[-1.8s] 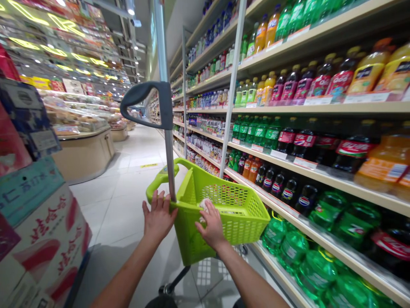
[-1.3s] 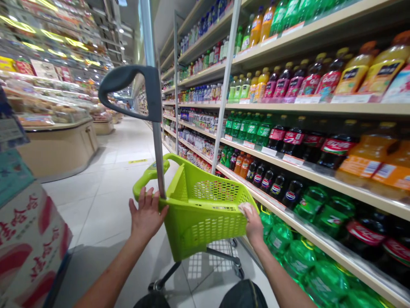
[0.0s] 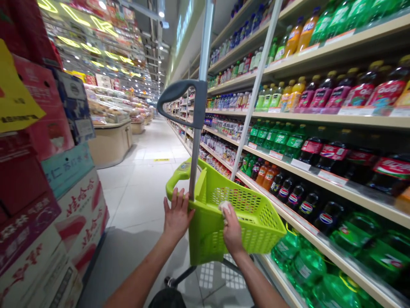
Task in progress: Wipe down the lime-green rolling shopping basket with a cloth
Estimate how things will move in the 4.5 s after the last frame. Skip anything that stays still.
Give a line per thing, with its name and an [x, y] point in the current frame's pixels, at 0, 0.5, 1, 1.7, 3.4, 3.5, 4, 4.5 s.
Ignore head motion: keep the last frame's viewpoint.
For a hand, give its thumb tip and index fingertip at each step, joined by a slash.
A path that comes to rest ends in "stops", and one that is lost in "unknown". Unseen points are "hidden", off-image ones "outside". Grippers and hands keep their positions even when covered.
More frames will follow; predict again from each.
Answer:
lime-green rolling shopping basket: [227, 214] [229, 215] [227, 217] [232, 211] [234, 219] [233, 218] [222, 212] [220, 209]
small white cloth: [225, 206] [194, 224] [209, 212] [221, 249] [250, 238] [249, 249] [255, 229] [275, 236]
left hand: [191, 207]/[189, 193] [172, 224]/[178, 206] [187, 224]/[193, 207] [228, 228]/[231, 211] [223, 232]/[224, 218] [223, 231]/[225, 218] [231, 233]/[235, 220] [235, 238]/[241, 227]
right hand: [227, 223]/[220, 205] [200, 237]/[191, 227] [213, 234]/[205, 222] [220, 261]/[215, 254] [256, 255]/[248, 241] [258, 258]/[247, 243] [265, 250]/[255, 235] [282, 258]/[271, 241]

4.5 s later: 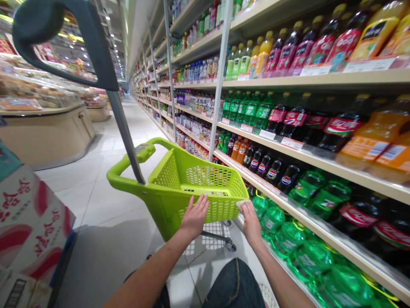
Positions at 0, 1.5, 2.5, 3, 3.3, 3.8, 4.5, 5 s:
lime-green rolling shopping basket: [187, 190] [191, 194] [186, 198] [187, 197] [189, 194] [185, 200] [185, 199] [175, 192]
small white cloth: [242, 204] [186, 200] [144, 206] [160, 187] [153, 191] [127, 146] [131, 183] [144, 187]
left hand: [202, 214]/[209, 203] [162, 230]/[171, 213] [123, 215]/[125, 194] [135, 191]/[136, 178] [138, 191]/[140, 180] [138, 192]/[139, 184] [132, 193]/[134, 180] [133, 195]/[129, 177]
right hand: [248, 222]/[239, 210] [194, 218]/[183, 209] [146, 217]/[133, 211] [172, 200]/[161, 188] [168, 196]/[159, 184] [140, 162]/[118, 157] [141, 198]/[127, 192] [157, 201]/[144, 193]

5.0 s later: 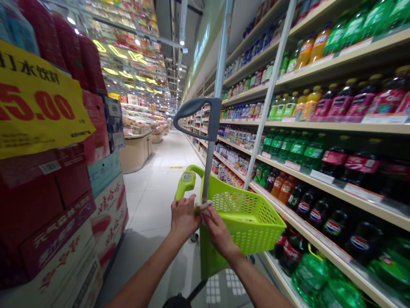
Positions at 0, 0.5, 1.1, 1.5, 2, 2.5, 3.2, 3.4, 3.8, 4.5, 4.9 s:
lime-green rolling shopping basket: [229, 218] [221, 208] [210, 197] [207, 202] [206, 204] [207, 206] [204, 209] [203, 208] [206, 205] [210, 208] [208, 210]
small white cloth: [204, 207] [210, 234] [225, 205] [235, 207] [226, 193] [185, 183] [195, 193] [218, 198] [241, 202] [204, 190] [220, 198]
left hand: [196, 212]/[195, 195] [195, 210]/[195, 205] [216, 220]/[220, 204] [213, 203]/[212, 195] [227, 198]/[227, 191] [184, 194]/[187, 180] [190, 201]/[196, 188] [209, 205]/[218, 195] [244, 211]/[245, 205] [203, 199]/[208, 189] [218, 204]/[221, 196]
right hand: [211, 223]/[205, 212] [211, 249]/[206, 238] [229, 216]/[222, 202] [241, 214]/[234, 203] [225, 210]/[228, 189] [238, 200]/[234, 202] [232, 204]/[229, 204] [236, 205]/[232, 197] [247, 205]/[248, 192] [245, 210]/[244, 198] [245, 212]/[243, 200]

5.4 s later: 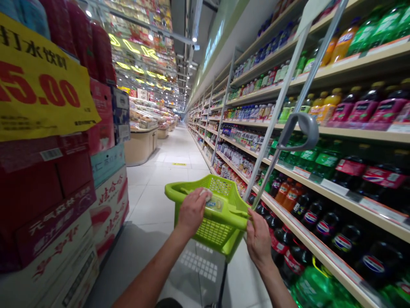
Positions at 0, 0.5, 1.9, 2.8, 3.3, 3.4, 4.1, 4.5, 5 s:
small white cloth: [206, 194] [195, 190] [250, 212] [210, 192] [214, 197] [227, 202] [203, 191] [219, 199] [202, 192]
left hand: [203, 201]/[207, 193] [193, 199]/[198, 191] [251, 224]/[255, 215] [209, 201]/[213, 194] [212, 205]/[217, 196] [222, 210]/[228, 201] [207, 198]/[208, 189] [217, 206]/[221, 197] [205, 200]/[206, 191]
right hand: [249, 222]/[247, 209] [251, 223]/[248, 210] [256, 222]/[258, 205] [240, 215]/[237, 206] [241, 215]/[237, 210] [241, 217]/[237, 210] [242, 217]/[241, 202] [244, 219]/[247, 201] [241, 219]/[243, 203]

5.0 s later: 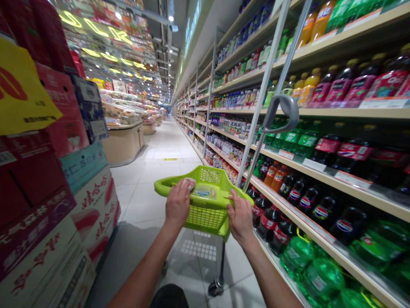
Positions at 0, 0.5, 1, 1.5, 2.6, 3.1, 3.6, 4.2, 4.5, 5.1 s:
lime-green rolling shopping basket: [204, 200] [202, 200] [205, 199] [208, 199] [209, 199] [210, 198] [212, 199] [213, 201] [213, 200] [218, 201]
small white cloth: [190, 184] [181, 184] [190, 185] [188, 183] [210, 186] [206, 184] [200, 186] [203, 187] [195, 189] [207, 196]
left hand: [193, 191]/[194, 182] [185, 192]/[188, 183] [191, 193]/[194, 184] [188, 189]/[191, 181] [209, 191]/[211, 185] [205, 190]/[209, 184] [198, 194]/[203, 185] [196, 193]/[201, 185] [194, 187]/[197, 189] [205, 208]/[210, 195]
right hand: [230, 205]/[230, 190] [228, 205]/[225, 198] [226, 205]/[224, 195] [231, 204]/[229, 195] [229, 206]/[227, 196] [231, 206]/[230, 195] [234, 206]/[232, 196] [239, 206]/[235, 196] [240, 205]/[237, 194] [240, 203]/[235, 194]

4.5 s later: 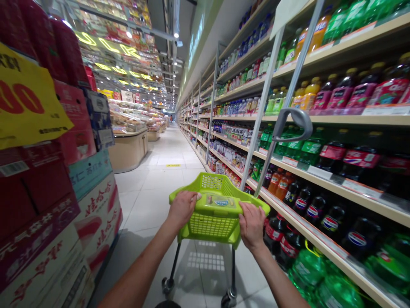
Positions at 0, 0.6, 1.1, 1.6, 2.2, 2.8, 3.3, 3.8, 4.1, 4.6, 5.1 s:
small white cloth: [196, 197] [208, 205] [204, 201] [238, 216] [237, 216] [231, 212] [260, 219] [265, 216] [244, 211] [237, 209] [226, 204]
left hand: [195, 195]/[198, 197] [206, 217]/[211, 203] [198, 203]/[203, 197] [231, 224]/[237, 214] [232, 226]/[238, 215] [226, 221]/[233, 210] [252, 230]/[259, 220] [258, 232]/[267, 221] [241, 222]/[248, 212] [230, 219]/[238, 209] [226, 214]/[232, 204]
right hand: [242, 214]/[239, 202] [242, 212]/[237, 202] [230, 220]/[224, 210] [250, 216]/[242, 211] [272, 223]/[261, 215] [270, 222]/[261, 219] [272, 223]/[261, 216] [275, 218]/[264, 210] [273, 218]/[264, 207] [269, 218]/[260, 216] [273, 214]/[265, 207]

